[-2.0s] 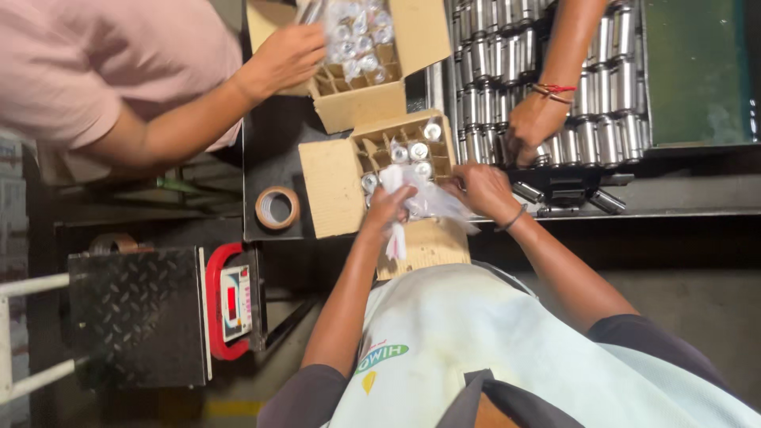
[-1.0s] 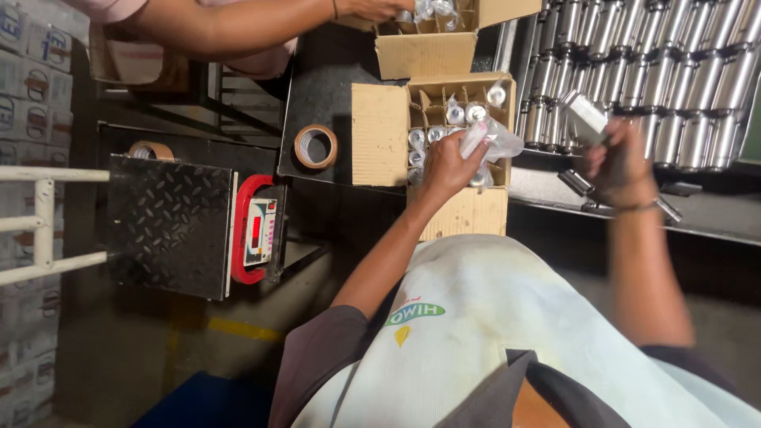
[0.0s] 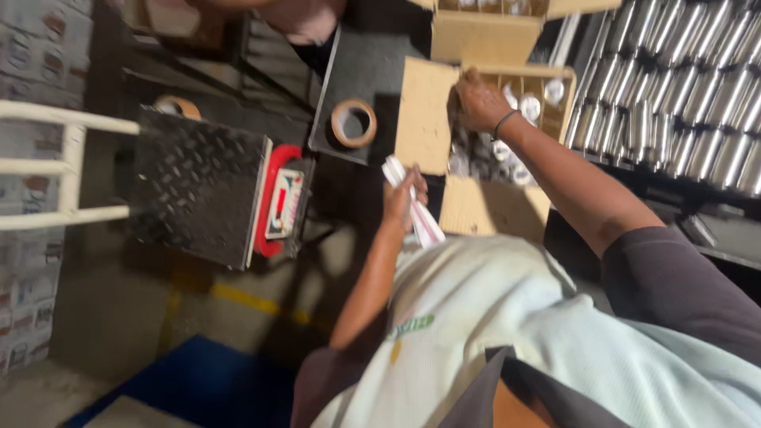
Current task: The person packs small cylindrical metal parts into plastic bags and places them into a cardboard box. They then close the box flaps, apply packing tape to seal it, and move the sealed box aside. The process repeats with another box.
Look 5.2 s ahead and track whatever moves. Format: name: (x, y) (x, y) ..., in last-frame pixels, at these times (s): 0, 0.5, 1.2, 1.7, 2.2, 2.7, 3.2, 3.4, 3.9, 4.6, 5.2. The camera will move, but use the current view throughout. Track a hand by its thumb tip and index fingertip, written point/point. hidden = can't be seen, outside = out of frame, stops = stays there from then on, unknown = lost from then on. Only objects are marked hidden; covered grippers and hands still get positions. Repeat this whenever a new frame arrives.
bundle of plastic bags with pink stripe: (413, 202) (434, 180) (477, 141) (505, 165) (423, 200) (432, 179) (485, 179) (478, 152) (513, 164) (438, 192) (503, 156)
shiny metal cylinder: (524, 114) (466, 109) stops
shiny metal cylinder: hidden hidden (628, 131) (536, 170) (501, 128) (468, 88) stops
shiny metal cylinder: hidden hidden hidden hidden hidden hidden (664, 144) (644, 143) (530, 161) (487, 86) (487, 86)
clear plastic bag: (494, 119) (466, 109) stops
clear plastic bag: hidden hidden (517, 150) (528, 143) (496, 114) (468, 88) stops
clear plastic bag: hidden hidden hidden hidden hidden hidden (521, 194) (516, 165) (521, 164) (487, 86) (487, 86)
left hand: (416, 167)/(419, 172) (438, 158)/(443, 150) (496, 150)/(491, 140) (516, 167)/(520, 159) (427, 159)/(429, 173) (437, 157)/(442, 147) (511, 168)/(495, 158) (491, 157)/(483, 153) (525, 169)/(532, 155) (452, 170)/(459, 165) (520, 157)/(517, 154)
right hand: (458, 107)/(462, 87) (454, 153)/(459, 142) (589, 155)/(619, 141) (546, 178)/(543, 166) (458, 98)/(466, 82) (473, 128)/(477, 126) (526, 187)/(544, 154) (620, 164)/(650, 158) (536, 170)/(532, 151) (499, 83)/(508, 68) (528, 177)/(541, 147)

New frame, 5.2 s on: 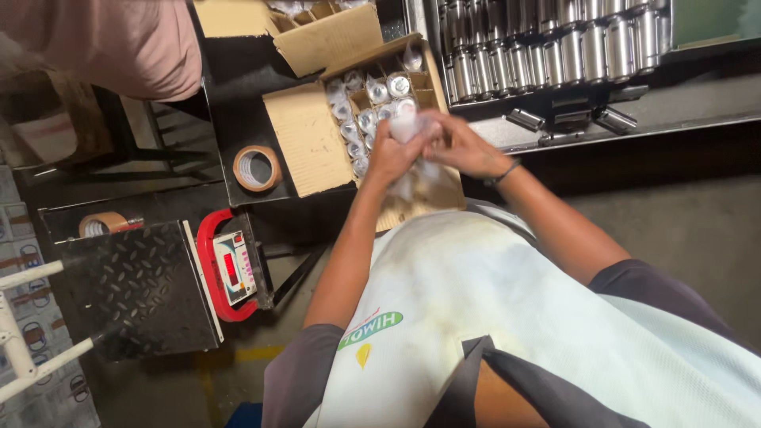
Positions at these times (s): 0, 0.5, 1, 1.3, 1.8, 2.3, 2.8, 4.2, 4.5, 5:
bundle of plastic bags with pink stripe: (403, 133) (378, 125) (357, 180) (364, 196) (390, 165) (365, 126) (400, 125) (413, 116) (366, 125) (394, 125)
shiny metal cylinder: hidden (493, 35) (389, 116) (364, 98) stops
shiny metal cylinder: hidden hidden hidden hidden hidden hidden (426, 121) (371, 70) stops
clear plastic bag: (422, 155) (408, 127) (383, 124) (364, 98) stops
clear plastic bag: hidden hidden hidden hidden (410, 131) (397, 120) (400, 98) (371, 70) stops
clear plastic bag: hidden hidden hidden hidden hidden hidden hidden (420, 144) (344, 128) (391, 110)
left hand: (417, 128)/(416, 126) (393, 121)/(388, 125) (353, 140)/(358, 137) (367, 163)/(368, 158) (388, 132)/(389, 120) (382, 130)/(374, 127) (411, 125)/(411, 112) (425, 123)/(418, 123) (378, 130)/(370, 131) (407, 122)/(395, 134)
right hand: (429, 144)/(428, 111) (506, 44)/(508, 59) (395, 124)/(388, 116) (362, 102)/(369, 83) (415, 116)/(417, 119) (506, 47)/(533, 20) (449, 121)/(443, 112) (426, 145)/(420, 110) (503, 37)/(539, 15) (491, 21)/outside

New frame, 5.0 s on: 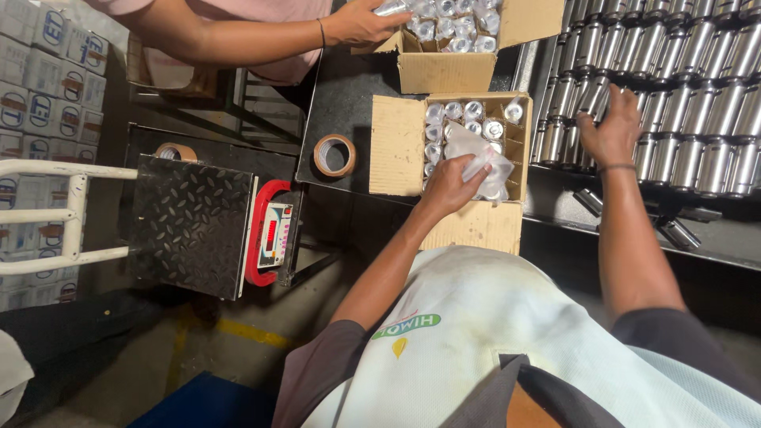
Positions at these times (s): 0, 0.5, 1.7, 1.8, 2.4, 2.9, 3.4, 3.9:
bundle of plastic bags with pink stripe: (474, 166) (466, 165) (424, 217) (424, 215) (495, 190) (496, 173) (455, 201) (484, 181)
shiny metal cylinder: (597, 100) (584, 112) (496, 114) stops
shiny metal cylinder: hidden hidden hidden hidden hidden (629, 179) (536, 201) (506, 203)
clear plastic bag: (478, 152) (482, 160) (496, 114) stops
clear plastic bag: hidden hidden hidden hidden (511, 215) (519, 183) (527, 191) (506, 203)
left hand: (488, 168)/(471, 174) (479, 166)/(466, 162) (433, 197)/(441, 193) (434, 198)/(442, 195) (518, 194)/(511, 189) (512, 180)/(507, 176) (472, 169)/(476, 184) (494, 194)/(490, 176)
right hand: (590, 109)/(610, 91) (588, 112)/(597, 129) (489, 124)/(513, 110) (489, 124)/(513, 110) (517, 210)/(520, 179) (641, 193)/(638, 205) (540, 185)/(521, 175) (513, 215)/(504, 192)

